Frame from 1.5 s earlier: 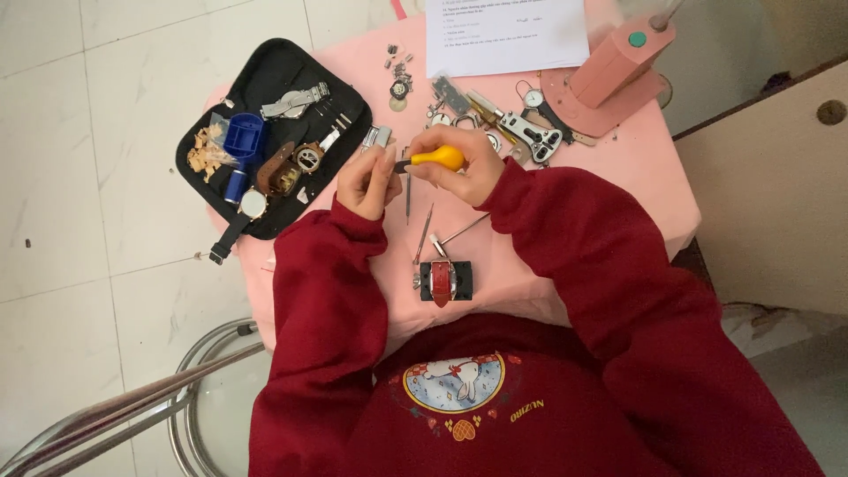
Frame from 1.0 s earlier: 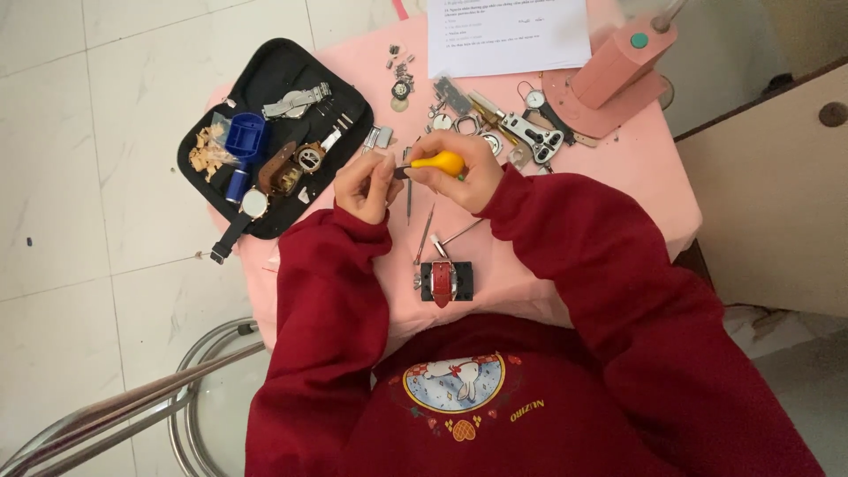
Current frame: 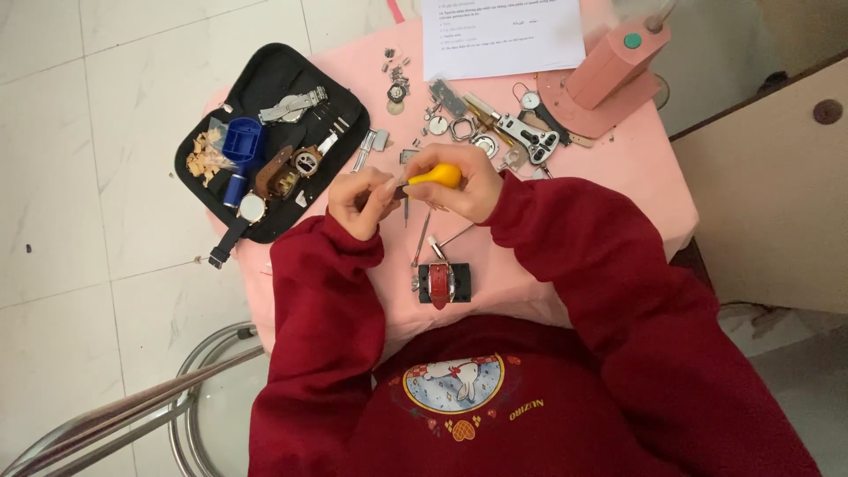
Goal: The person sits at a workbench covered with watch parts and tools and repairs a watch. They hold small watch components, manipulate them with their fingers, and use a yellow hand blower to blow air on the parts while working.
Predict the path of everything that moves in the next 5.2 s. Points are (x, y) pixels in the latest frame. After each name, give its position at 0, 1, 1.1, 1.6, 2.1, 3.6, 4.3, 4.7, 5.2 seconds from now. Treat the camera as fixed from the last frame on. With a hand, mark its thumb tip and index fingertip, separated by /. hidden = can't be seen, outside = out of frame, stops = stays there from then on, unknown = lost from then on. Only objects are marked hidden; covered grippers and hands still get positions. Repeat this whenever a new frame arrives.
left hand: (391, 183)/(392, 204) (381, 169)/(390, 194) (382, 170)/(389, 193) (382, 171)/(390, 195) (381, 166)/(387, 194) (371, 172)/(395, 191) (391, 183)/(395, 214) (391, 188)/(395, 221) (400, 192)/(399, 222)

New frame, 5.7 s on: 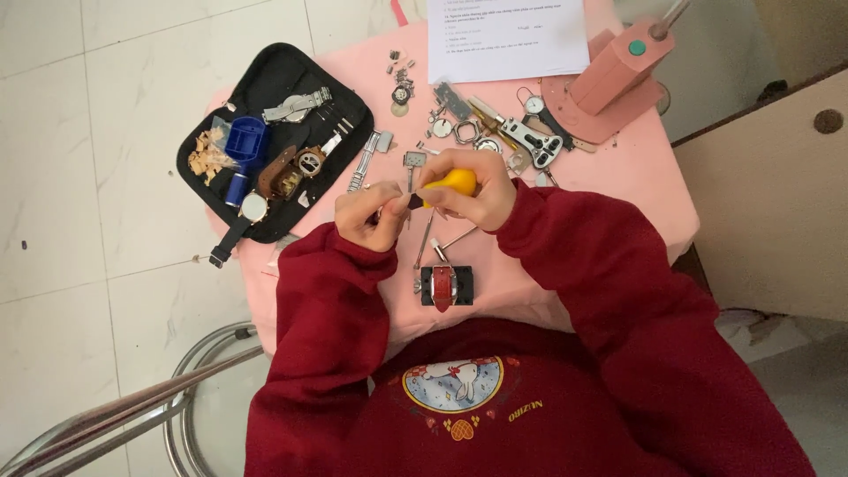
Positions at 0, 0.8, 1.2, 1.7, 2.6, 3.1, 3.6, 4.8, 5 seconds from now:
left hand: (408, 191)/(405, 213) (399, 187)/(402, 214) (410, 186)/(403, 209) (398, 182)/(396, 212) (404, 183)/(401, 222) (404, 184)/(395, 219) (401, 181)/(396, 212) (398, 178)/(393, 210) (375, 166)/(391, 201)

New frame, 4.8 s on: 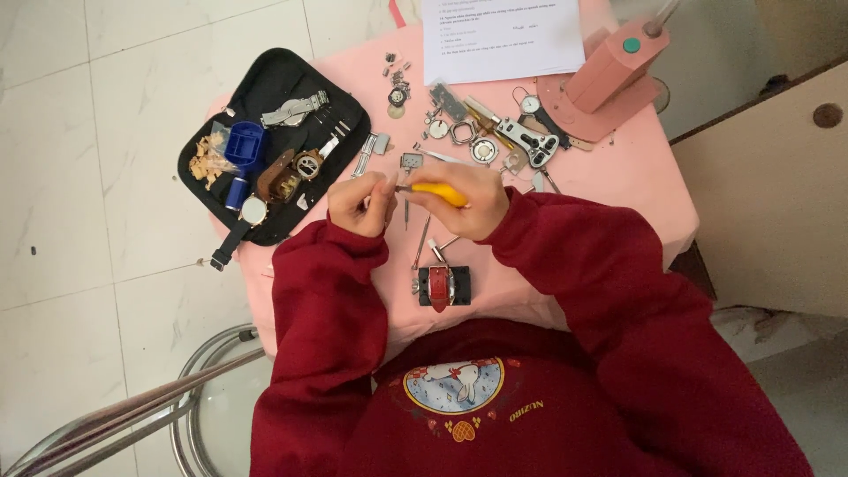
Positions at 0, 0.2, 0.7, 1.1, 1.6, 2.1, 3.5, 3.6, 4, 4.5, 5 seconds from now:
yellow-handled watch tool: (439, 192) (445, 183) (447, 177) (446, 176) (447, 176) (446, 176) (450, 190) (452, 191) (455, 200) stops
small thin metal watch part: hidden (388, 182) (388, 175) (387, 174) (390, 175) (395, 178) (407, 204) (407, 204) (410, 209) (414, 213) (417, 212)
left hand: (395, 177)/(391, 210) (372, 166)/(390, 202) (369, 162)/(387, 192) (369, 162)/(390, 189) (368, 162)/(393, 191) (380, 171)/(392, 195) (405, 198)/(403, 220) (407, 199)/(403, 221) (409, 204)/(402, 229) (411, 217)/(402, 233) (413, 210)/(404, 232)
right hand: (411, 191)/(411, 183) (419, 182)/(417, 176) (421, 176)/(419, 167) (419, 174)/(417, 165) (419, 173)/(417, 164) (420, 174)/(419, 166) (423, 197)/(418, 192) (423, 198)/(419, 192) (424, 205)/(424, 199) (429, 201)/(423, 205) (432, 197)/(426, 203)

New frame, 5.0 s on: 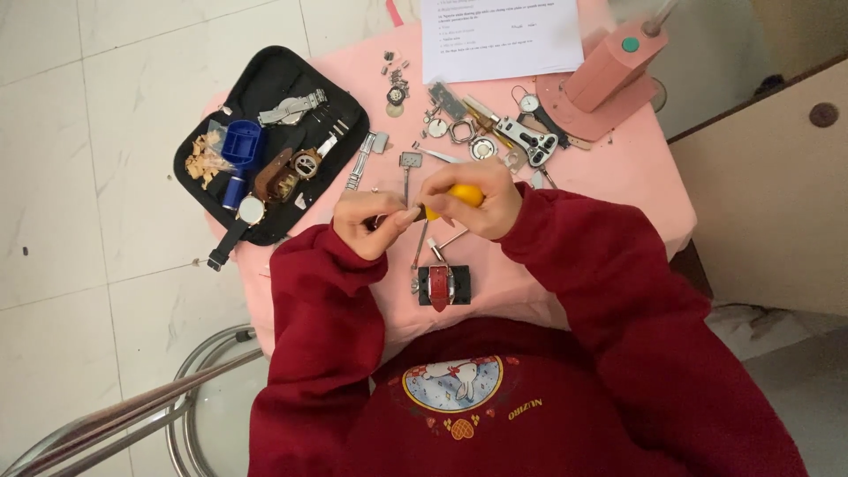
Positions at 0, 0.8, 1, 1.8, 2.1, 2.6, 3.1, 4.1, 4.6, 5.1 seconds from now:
yellow-handled watch tool: (454, 197) (453, 192) (451, 189) (450, 186) (450, 186) (450, 180) (447, 181) (449, 190) (450, 174) (451, 165)
small thin metal watch part: (415, 211) (404, 201) (397, 205) (363, 186) (360, 185) (393, 193) (396, 195) (401, 189) (398, 176) (398, 168)
left hand: (411, 208)/(401, 231) (411, 197)/(405, 217) (393, 186)/(405, 214) (340, 173)/(370, 201) (342, 167)/(365, 199) (369, 178)/(398, 198) (380, 179)/(401, 200) (396, 182)/(402, 196) (388, 166)/(400, 188) (382, 157)/(396, 174)
right hand: (430, 196)/(424, 202) (430, 189)/(424, 189) (433, 185)/(425, 186) (434, 183)/(423, 171) (434, 184)/(422, 171) (434, 171)/(424, 162) (430, 172)/(421, 164) (416, 192)/(411, 177) (418, 183)/(415, 167) (422, 171)/(422, 156)

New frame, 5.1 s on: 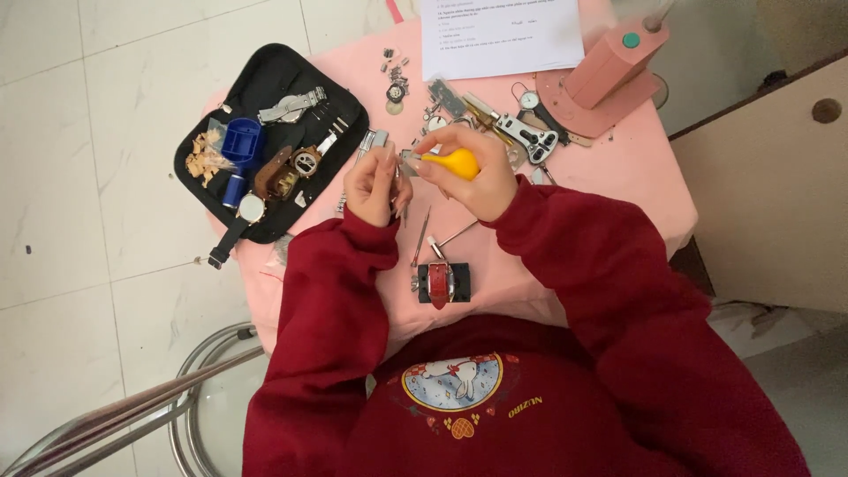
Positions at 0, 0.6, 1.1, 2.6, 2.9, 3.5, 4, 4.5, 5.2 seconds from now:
yellow-handled watch tool: (450, 163) (449, 165) (449, 162) (447, 166) (449, 175) (439, 188) stops
left hand: (381, 155)/(396, 172) (380, 153)/(392, 166) (376, 153)/(392, 163) (377, 159)/(400, 167) (388, 173)/(400, 190) (377, 175)/(394, 205) (388, 169)/(380, 212) (378, 172)/(378, 216) (373, 167)/(393, 200)
right hand: (421, 169)/(422, 154) (420, 171)/(418, 153) (421, 168)/(419, 152) (420, 171)/(419, 152) (421, 181)/(418, 164) (411, 195)/(405, 177) (412, 201)/(404, 182) (410, 203)/(404, 168) (414, 194)/(405, 157)

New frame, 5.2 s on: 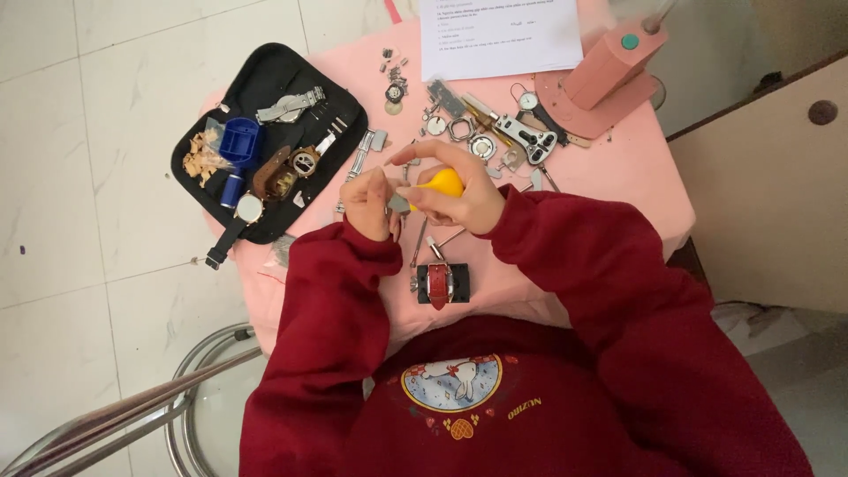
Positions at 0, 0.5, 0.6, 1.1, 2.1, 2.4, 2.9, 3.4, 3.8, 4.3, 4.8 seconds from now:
yellow-handled watch tool: (436, 188) (438, 194) (437, 197) (437, 190) (437, 191) (438, 191) (442, 201) (444, 206) (442, 192) (442, 199) (442, 211)
left hand: (371, 167)/(391, 201) (388, 167)/(385, 208) (385, 167)/(382, 210) (378, 169)/(383, 208) (380, 171)/(400, 192) (385, 170)/(401, 192) (393, 172)/(392, 215) (394, 175)/(384, 221) (378, 176)/(397, 210) (394, 174)/(393, 209) (394, 180)/(382, 221)
right hand: (413, 195)/(403, 158) (408, 200)/(403, 168) (408, 202)/(402, 168) (410, 200)/(408, 143) (408, 199)/(404, 152) (404, 198)/(400, 150) (413, 211)/(415, 165) (415, 213)/(417, 172) (415, 200)/(414, 149) (412, 204)/(411, 164) (415, 214)/(422, 175)

